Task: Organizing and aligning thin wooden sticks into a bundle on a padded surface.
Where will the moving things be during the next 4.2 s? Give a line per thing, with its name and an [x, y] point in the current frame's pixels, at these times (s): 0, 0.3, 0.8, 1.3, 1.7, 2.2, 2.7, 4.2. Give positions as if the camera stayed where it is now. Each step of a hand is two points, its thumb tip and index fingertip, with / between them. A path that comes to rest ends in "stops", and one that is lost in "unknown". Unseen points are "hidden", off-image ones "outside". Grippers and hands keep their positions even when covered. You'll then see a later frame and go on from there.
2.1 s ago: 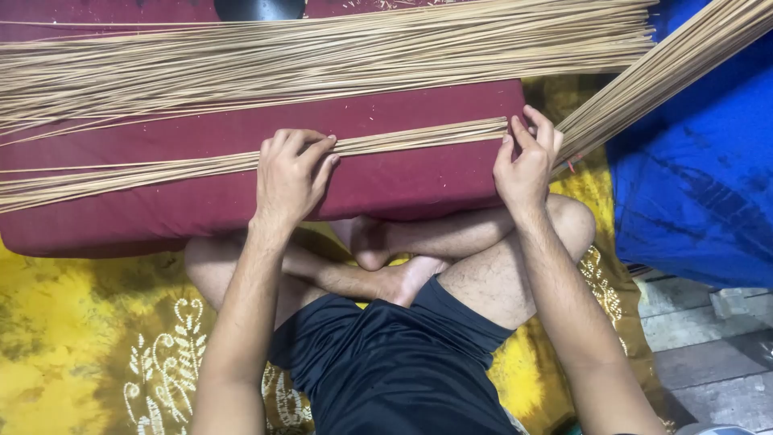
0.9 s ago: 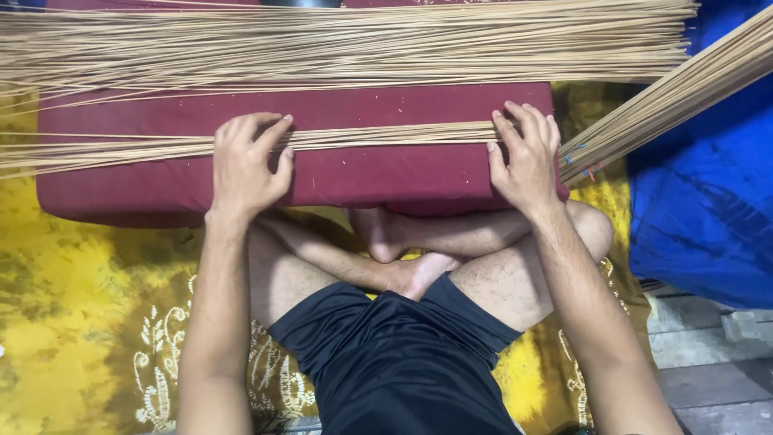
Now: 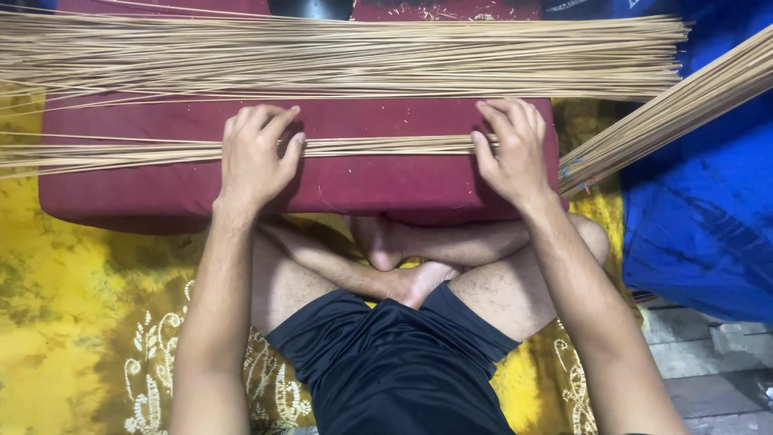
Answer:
thin wooden stick: hidden hidden [315, 77] [307, 106] [313, 132] [287, 131] [286, 142] [293, 140]
left hand: [300, 138]/[297, 115] [298, 95]/[295, 85] [298, 73]/[295, 73] [281, 120]/[293, 109] [318, 135]/[330, 130] [306, 131]/[316, 130] [407, 147]/[415, 145] [344, 134]/[349, 135]
right hand: [476, 135]/[479, 108] [412, 105]/[410, 81] [366, 90]/[363, 67] [409, 99]/[410, 95] [440, 121]/[438, 113] [500, 128]/[499, 118] [463, 151]/[462, 142] [542, 144]/[533, 129]

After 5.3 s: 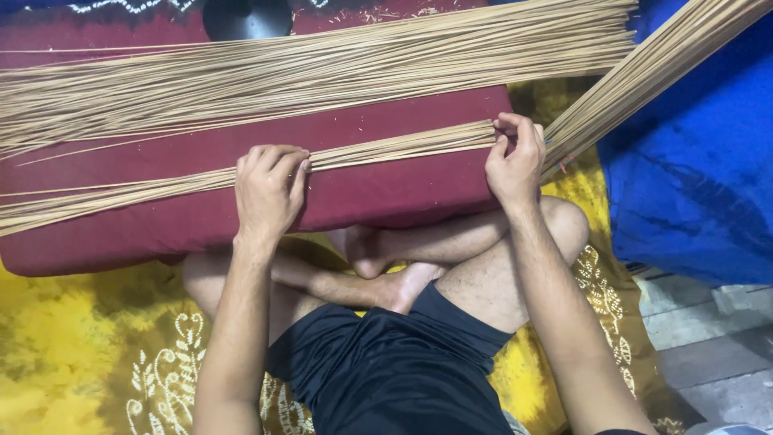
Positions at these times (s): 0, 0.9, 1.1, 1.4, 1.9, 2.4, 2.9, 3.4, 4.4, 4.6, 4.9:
left hand: [305, 161]/[307, 159] [306, 161]/[307, 160] [306, 163]/[308, 161] [306, 162]/[308, 160] [305, 161]/[307, 157] [306, 161]/[308, 158] [306, 161]/[307, 157] [307, 163]/[308, 157] [266, 113]/[260, 117] [254, 109]/[253, 114] [245, 131]/[259, 120]
right hand: [502, 139]/[499, 118] [494, 154]/[505, 124] [494, 152]/[507, 125] [494, 150]/[509, 125] [495, 151]/[507, 126] [494, 148]/[507, 125] [492, 149]/[506, 126] [490, 150]/[497, 129] [337, 112]/[333, 100] [337, 115]/[332, 102] [328, 117]/[326, 102]

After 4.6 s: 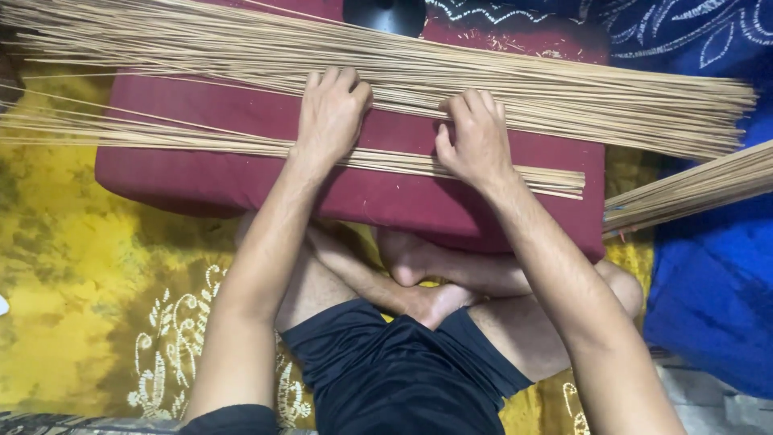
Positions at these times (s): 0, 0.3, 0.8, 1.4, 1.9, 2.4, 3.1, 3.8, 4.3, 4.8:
small bundle of thin wooden sticks: [316, 153] [316, 153] [316, 153] [316, 153] [316, 153] [316, 153] [330, 153] stops
thin wooden stick: [393, 109] [390, 109] [383, 122] [351, 140] [339, 151] [346, 151] [349, 152] hidden hidden hidden
left hand: [365, 99]/[362, 102] [357, 117]/[377, 112] [322, 121]/[338, 119] [369, 143]/[375, 146] [463, 173]/[470, 174] [429, 153]/[435, 156] [407, 150]/[411, 154] [407, 152]/[410, 157] stops
right hand: [446, 128]/[445, 114] [439, 127]/[441, 113] [521, 145]/[521, 138] [537, 166]/[535, 161] [508, 184]/[509, 176] [595, 184]/[597, 170] [588, 187]/[591, 176] [586, 193]/[587, 180] [586, 194]/[590, 178] [583, 195]/[595, 175]

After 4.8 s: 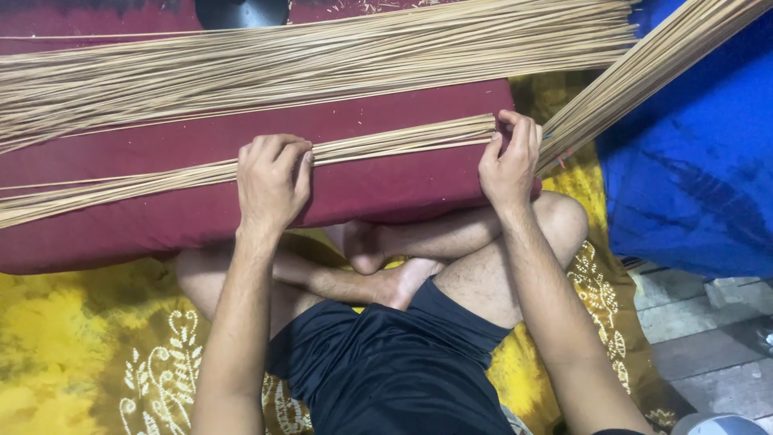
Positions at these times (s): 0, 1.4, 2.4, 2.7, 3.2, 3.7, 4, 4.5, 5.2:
small bundle of thin wooden sticks: [244, 168] [243, 168] [241, 169] [234, 169] [226, 169] stops
thin wooden stick: hidden hidden hidden hidden hidden [270, 95] [265, 94] [261, 125] [266, 139]
left hand: [308, 153]/[309, 151] [310, 153]/[310, 151] [311, 156]/[310, 150] [309, 157]/[306, 145] [264, 116]/[259, 107] [237, 83]/[228, 81] [220, 74]/[216, 72] [234, 137]/[249, 127] [311, 131]/[327, 130]
right hand: [499, 137]/[501, 115] [502, 144]/[515, 120] [499, 144]/[509, 123] [487, 139]/[493, 118] [377, 104]/[369, 89] [341, 96]/[338, 86] [343, 97]/[339, 86] [353, 95]/[352, 90] [352, 131]/[348, 126]

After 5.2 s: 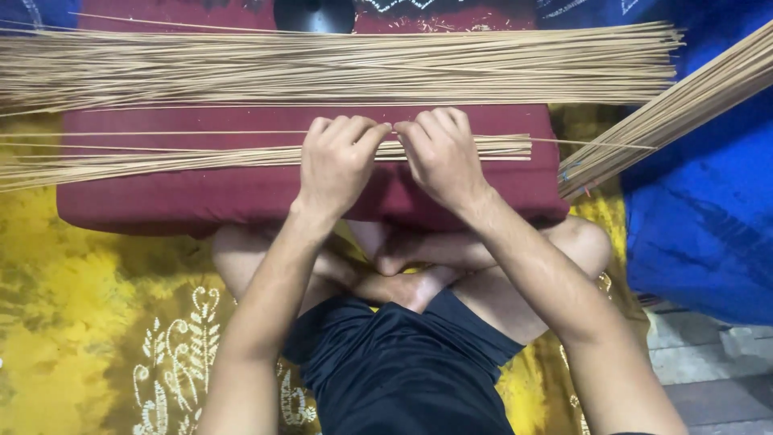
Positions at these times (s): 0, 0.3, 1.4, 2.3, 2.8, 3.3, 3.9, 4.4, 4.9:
small bundle of thin wooden sticks: [275, 156] [275, 156] [275, 156] [289, 158] stops
thin wooden stick: [326, 132] [303, 128] [292, 137] [295, 152] hidden hidden hidden hidden hidden
left hand: [368, 129]/[383, 130] [307, 129]/[321, 127] [369, 132]/[373, 132] [356, 143]/[358, 147] [354, 151]/[355, 150] [358, 151]/[357, 148] [364, 154]/[364, 142] stops
right hand: [403, 134]/[401, 129] [477, 130]/[477, 123] [546, 135]/[547, 125] [541, 155]/[538, 141] [540, 156]/[535, 143] [540, 156]/[536, 142] [539, 158]/[540, 140] [539, 158]/[541, 137] [536, 159]/[542, 134]

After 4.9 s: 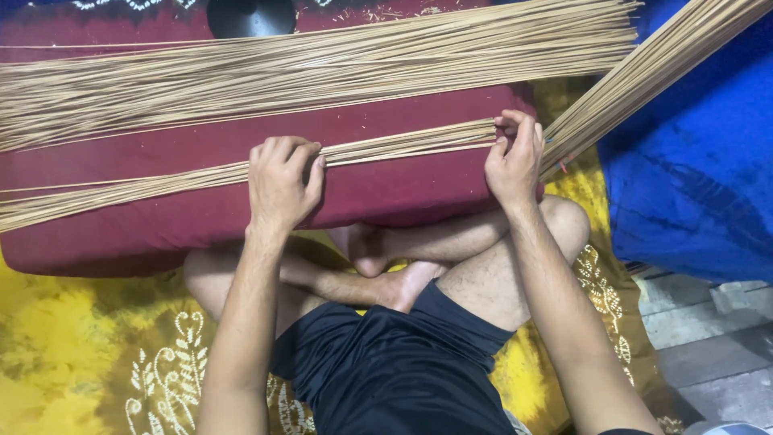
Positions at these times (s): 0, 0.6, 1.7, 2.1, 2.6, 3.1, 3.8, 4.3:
small bundle of thin wooden sticks: [246, 170] [247, 171] [248, 172] [247, 171] [248, 171] [248, 170] [231, 173] [231, 173]
left hand: [321, 160]/[319, 151] [321, 160]/[319, 151] [322, 160]/[318, 151] [322, 160]/[318, 152] [322, 160]/[318, 151] [321, 160]/[318, 151] [309, 142]/[305, 127] [252, 69]/[254, 74]
right hand: [501, 143]/[502, 116] [503, 143]/[508, 118] [507, 145]/[509, 123] [513, 146]/[516, 124] [497, 154]/[512, 122] [494, 148]/[511, 123] [422, 116]/[420, 93] [342, 70]/[343, 60]

